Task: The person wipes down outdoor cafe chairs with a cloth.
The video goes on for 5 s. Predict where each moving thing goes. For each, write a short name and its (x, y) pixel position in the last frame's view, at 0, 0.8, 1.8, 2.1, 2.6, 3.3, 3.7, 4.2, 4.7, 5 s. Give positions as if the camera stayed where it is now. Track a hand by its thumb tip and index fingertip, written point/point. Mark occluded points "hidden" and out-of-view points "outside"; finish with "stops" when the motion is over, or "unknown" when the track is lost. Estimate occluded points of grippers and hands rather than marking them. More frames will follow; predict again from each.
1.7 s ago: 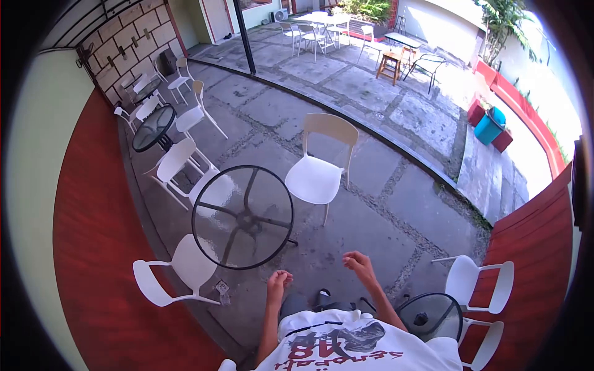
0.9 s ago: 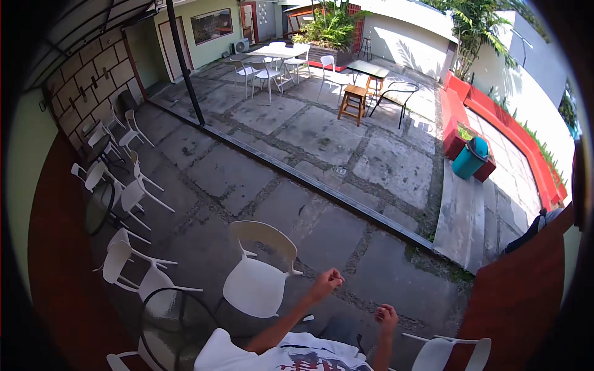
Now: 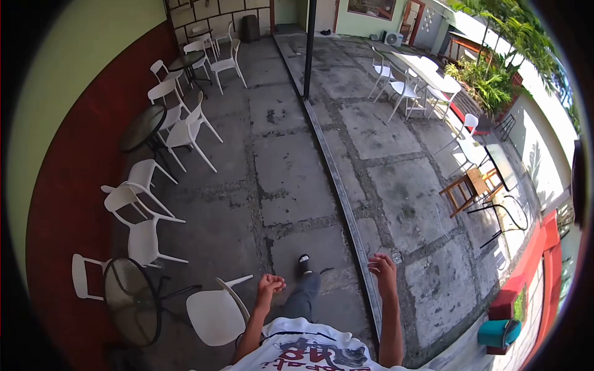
left hand: (280, 282)/(275, 281) (296, 125)/(294, 121) (258, 40)/(257, 39) (260, 35)/(259, 34) (252, 28)/(252, 27) (254, 17)/(254, 16) (246, 16)/(246, 16) (246, 10)/(246, 9) stops
right hand: (379, 258)/(376, 255) (330, 122)/(327, 122) (282, 47)/(280, 47) (279, 36)/(278, 36) (266, 26)/(265, 27) (266, 17)/(265, 18) (257, 12)/(256, 13) (257, 11)/(256, 12) (253, 8)/(252, 8) (251, 9)/(251, 9)

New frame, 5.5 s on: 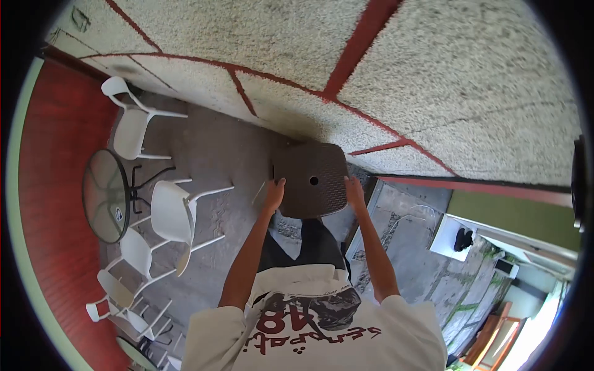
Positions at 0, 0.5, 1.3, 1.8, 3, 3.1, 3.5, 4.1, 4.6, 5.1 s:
brown woven-pattern plastic stool: (313, 181) (314, 184) (323, 184) (288, 293) outside outside outside outside outside outside
left hand: (283, 176)/(280, 175) (271, 177)/(275, 180) (270, 226)/(270, 216) (261, 357)/(264, 350) outside outside outside outside outside outside
right hand: (344, 177)/(352, 176) (346, 164)/(339, 168) (375, 183)/(361, 179) (290, 322)/(288, 315) outside outside outside outside outside outside

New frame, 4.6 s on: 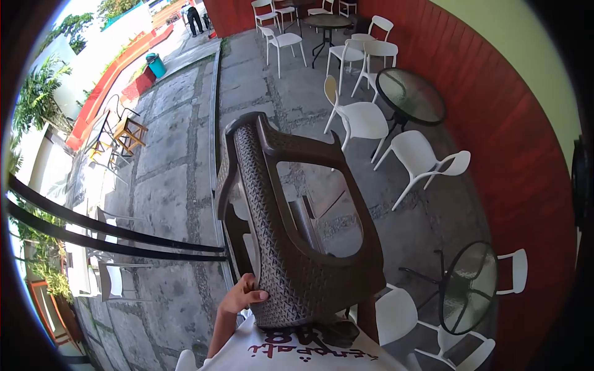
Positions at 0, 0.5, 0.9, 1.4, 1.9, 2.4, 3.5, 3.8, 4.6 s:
brown woven-pattern plastic stool: (297, 227) (307, 98) (279, 65) (266, 34) (245, 17) (234, 8) outside outside outside
left hand: (264, 294)/(264, 286) (290, 110)/(290, 119) (258, 63)/(263, 72) (240, 31)/(248, 33) (228, 20)/(233, 24) (221, 9)/(223, 12) outside outside outside
right hand: (363, 270)/(361, 264) (361, 134)/(358, 134) (333, 82)/(331, 84) (310, 47)/(308, 50) (271, 14)/(269, 17) (256, 9)/(254, 10) outside outside outside

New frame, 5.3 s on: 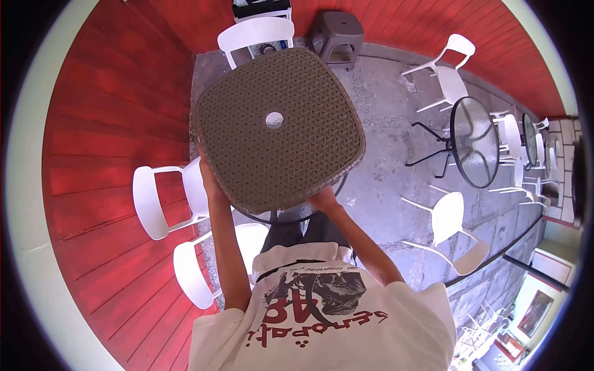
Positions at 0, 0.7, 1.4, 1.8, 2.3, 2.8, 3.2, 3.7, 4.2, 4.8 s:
brown woven-pattern plastic stool: (278, 130) (281, 131) (283, 133) (279, 135) (280, 134) (276, 134) (274, 132) (272, 137) (272, 138) (250, 139)
dark grey cloth: hidden hidden (334, 194) (273, 195) (279, 182) (277, 166) (259, 170) (265, 175) (260, 168) (257, 171)
left hand: (199, 144)/(219, 133) (197, 140)/(220, 131) (196, 141)/(224, 133) (195, 144)/(224, 139) (203, 151)/(217, 146) (215, 190)/(217, 178) (216, 181)/(233, 170) (216, 182)/(229, 171) (215, 185)/(227, 180) (259, 181)/(238, 170)
right hand: (305, 185)/(302, 174) (302, 182)/(299, 168) (348, 220)/(345, 198) (274, 223)/(255, 187) (291, 200)/(273, 151) (286, 162)/(274, 141) (290, 190)/(257, 179) (293, 209)/(245, 193) (282, 180)/(251, 178) (274, 175)/(237, 164)

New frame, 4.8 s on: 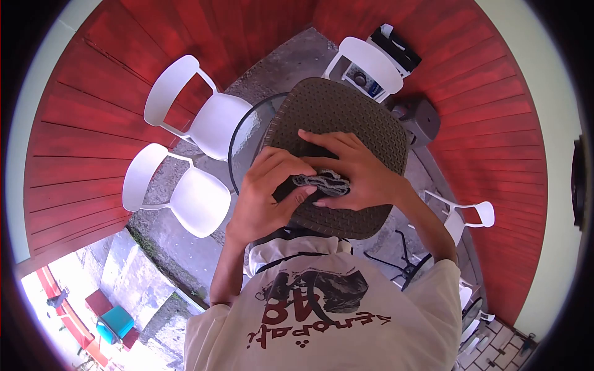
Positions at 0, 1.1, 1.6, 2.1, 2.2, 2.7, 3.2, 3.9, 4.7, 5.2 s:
brown woven-pattern plastic stool: (332, 158) (327, 160) (328, 162) (330, 163) (328, 166) (327, 168) (329, 174) (330, 162) stops
dark grey cloth: (316, 184) (328, 113) (336, 107) (284, 209) (299, 152) (256, 207) (301, 117) (353, 177) (308, 217) (318, 115)
left hand: (309, 192)/(308, 172) (255, 155)/(266, 154) (254, 147)/(269, 149) (257, 152)/(268, 157) (256, 152)/(268, 157) (261, 154)/(269, 157) (258, 155)/(273, 157) (253, 143)/(259, 133) (305, 207)/(320, 183) (259, 133)/(277, 140)
right hand: (321, 197)/(304, 162) (334, 119)/(326, 78) (320, 106)/(308, 80) (284, 223)/(250, 183) (282, 175)/(266, 130) (253, 224)/(235, 191) (291, 120)/(294, 93) (353, 162)/(351, 148) (309, 229)/(305, 191) (307, 131)/(316, 108)

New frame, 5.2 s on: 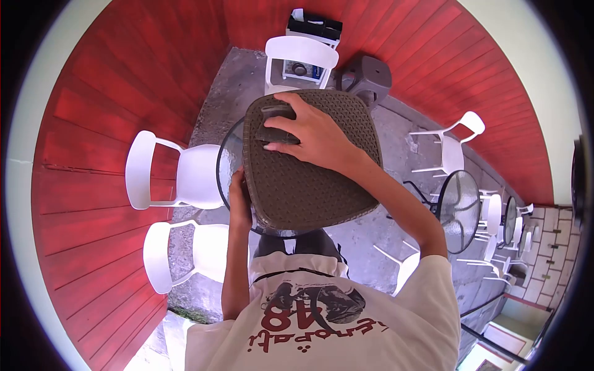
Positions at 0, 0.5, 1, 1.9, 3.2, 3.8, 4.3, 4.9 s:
brown woven-pattern plastic stool: (312, 160) (308, 163) (307, 172) hidden hidden hidden (310, 162) (312, 157)
dark grey cloth: (278, 127) (292, 93) (350, 97) (368, 158) (331, 147) (316, 147) (305, 105) (309, 172)
left hand: (238, 167)/(256, 165) (236, 173)/(249, 167) (251, 183)/(240, 175) unknown
right hand: (275, 146)/(272, 122) (301, 110)/(288, 96) (358, 111)/(347, 98) (377, 171)/(371, 160) (343, 160)/(337, 152) (327, 163)/(322, 156) (313, 119)/(304, 109) (325, 186)/(311, 177)

